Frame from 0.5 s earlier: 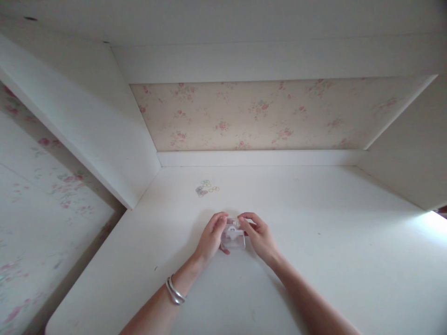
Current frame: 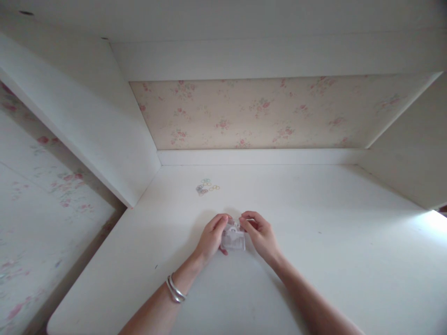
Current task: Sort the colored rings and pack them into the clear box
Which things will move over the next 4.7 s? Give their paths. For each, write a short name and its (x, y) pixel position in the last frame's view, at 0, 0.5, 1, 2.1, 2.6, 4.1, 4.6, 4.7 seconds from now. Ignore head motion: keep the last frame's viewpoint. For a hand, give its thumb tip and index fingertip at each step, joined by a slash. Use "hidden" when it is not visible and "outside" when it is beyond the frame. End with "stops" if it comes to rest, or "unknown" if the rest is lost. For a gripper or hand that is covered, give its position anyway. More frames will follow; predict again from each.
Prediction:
clear plastic box: (233, 235) (232, 220) (234, 219) hidden (317, 210) stops
left hand: (228, 217)/(233, 220) (228, 218)/(219, 204) (228, 219)/(222, 207) (233, 227)/(232, 221) (234, 232)/(239, 237) (233, 228)/(236, 231) (213, 187)/(211, 182) (214, 186)/(211, 181)
right hand: (242, 220)/(241, 219) (242, 220)/(240, 205) (243, 222)/(243, 204) unknown

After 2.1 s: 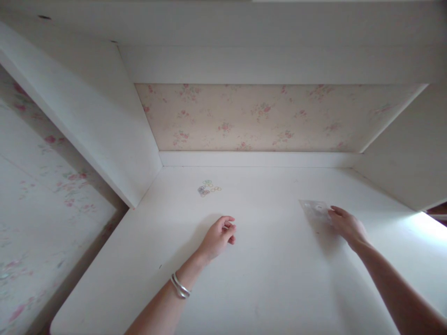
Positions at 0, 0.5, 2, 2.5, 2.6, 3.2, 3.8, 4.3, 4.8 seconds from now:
bunch of small colored rings: (209, 188) (209, 188) (209, 188) (216, 188) (217, 188) (226, 197) (226, 205) (222, 207) (231, 207)
left hand: (236, 227)/(236, 221) (238, 232)/(242, 237) (237, 228)/(240, 231) (215, 188)/(213, 183) (216, 187)/(213, 182) (228, 200)/(231, 196) (223, 202)/(227, 200) (211, 210)/(213, 205) (229, 211)/(232, 205)

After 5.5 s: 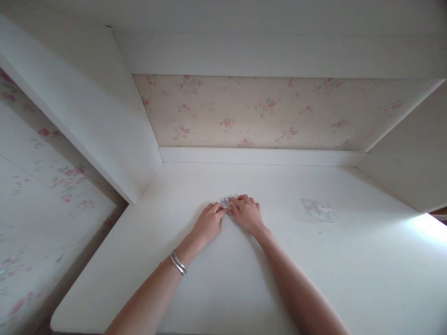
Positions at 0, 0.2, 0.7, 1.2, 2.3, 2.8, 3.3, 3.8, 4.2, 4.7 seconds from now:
small dark pink ring: hidden hidden hidden hidden (237, 216) (232, 226) (222, 238) stops
left hand: (223, 214)/(230, 212) (220, 214)/(228, 210) (226, 219)/(229, 215) (232, 216)/(233, 218) (210, 225)/(213, 228) (213, 227)/(216, 229) (213, 227)/(216, 231) (218, 220)/(220, 220) (222, 215)/(223, 217) (222, 229)/(223, 233)
right hand: (233, 204)/(231, 199) (241, 202)/(238, 200) (252, 221)/(246, 220) (251, 221)/(245, 220) (240, 218)/(236, 218) (236, 228)/(231, 228) (226, 241)/(221, 242) (243, 224)/(239, 224) (243, 226)/(237, 218) (243, 225)/(238, 220)

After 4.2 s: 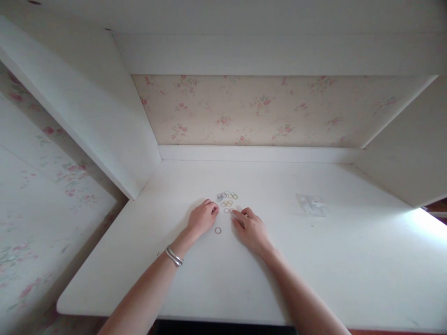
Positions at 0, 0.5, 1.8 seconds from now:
small pinkish ring: (232, 211) (233, 212) (216, 229)
left hand: (217, 209)/(219, 211) (216, 222)/(218, 225) (212, 223)/(215, 226)
right hand: (237, 219)/(232, 212) (238, 218)/(233, 213) (221, 230)/(218, 232)

